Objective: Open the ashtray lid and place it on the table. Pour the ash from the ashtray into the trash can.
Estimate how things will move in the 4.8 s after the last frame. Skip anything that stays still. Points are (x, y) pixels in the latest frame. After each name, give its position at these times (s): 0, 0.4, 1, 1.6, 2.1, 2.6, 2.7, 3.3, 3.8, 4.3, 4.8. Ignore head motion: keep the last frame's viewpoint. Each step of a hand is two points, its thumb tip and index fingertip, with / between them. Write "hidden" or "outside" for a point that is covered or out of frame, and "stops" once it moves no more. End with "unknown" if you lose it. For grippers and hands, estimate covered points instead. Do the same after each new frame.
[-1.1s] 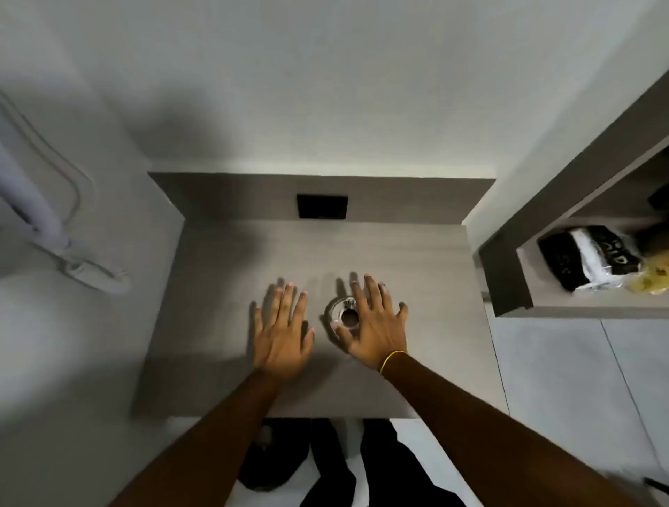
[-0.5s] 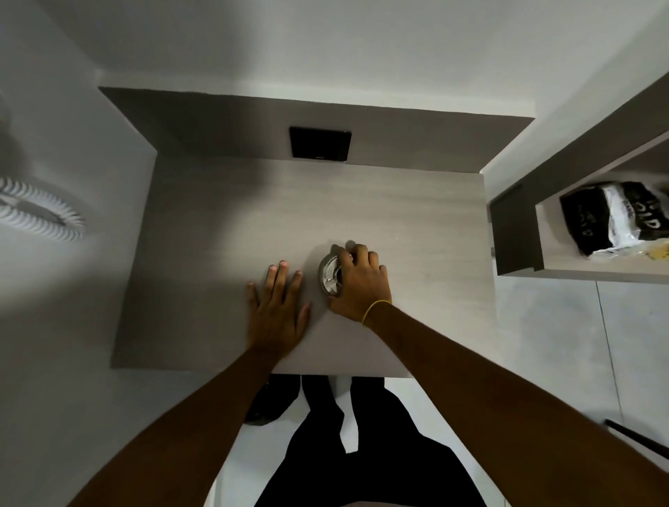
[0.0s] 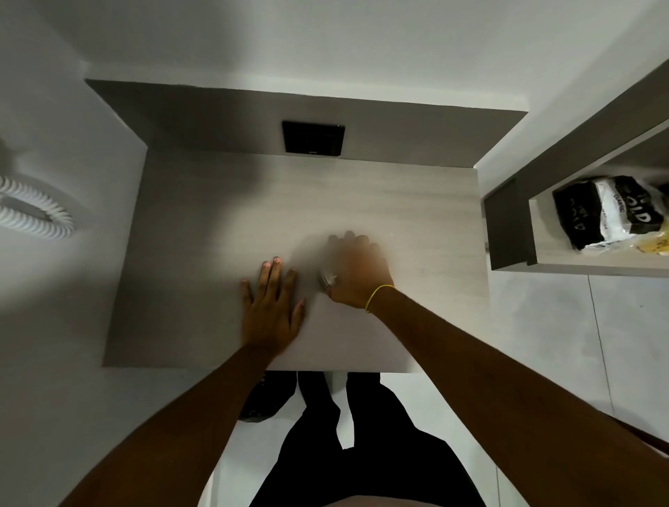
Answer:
round metal ashtray lid with center hole: (342, 271) (397, 267) (400, 268) stops
round metal ashtray bowl: hidden (340, 273) (340, 273) (339, 274) (310, 300) (196, 436) (204, 427) (232, 411) (234, 404) (234, 403) (242, 391)
left hand: (300, 300)/(289, 269) (299, 301)/(289, 271) (299, 301)/(288, 272) (302, 300)/(289, 273) (283, 329)/(267, 305) (228, 462)/(197, 445) (223, 470)/(193, 457) (263, 479)/(237, 464) (262, 476)/(240, 460) (267, 468)/(244, 450) (261, 468)/(240, 447)
right hand: (328, 291)/(343, 245) (375, 286)/(397, 241) (386, 291)/(399, 244) (357, 262)/(357, 258) (325, 289)/(313, 277) (209, 415)/(184, 415) (216, 418)/(191, 416) (246, 399)/(217, 422) (243, 390)/(225, 399) (247, 391)/(221, 413) (247, 379)/(227, 371)

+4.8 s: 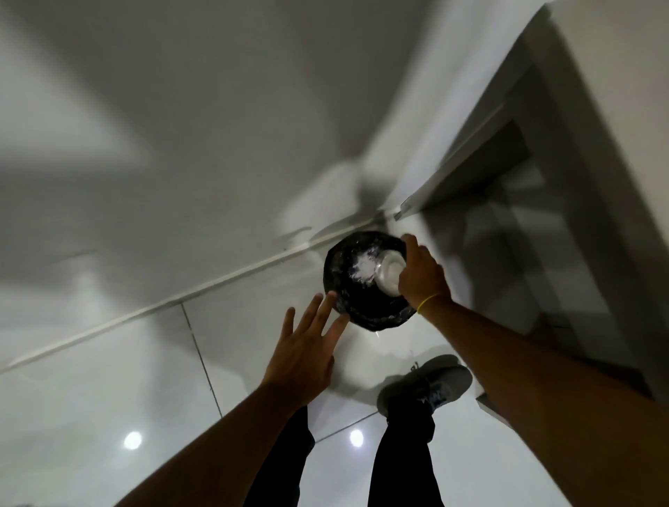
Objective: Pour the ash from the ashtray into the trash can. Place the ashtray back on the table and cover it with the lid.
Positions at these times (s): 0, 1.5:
round metal ashtray bowl: (393, 273) outside
left hand: (328, 351)/(344, 308) outside
right hand: (409, 271)/(405, 240) outside

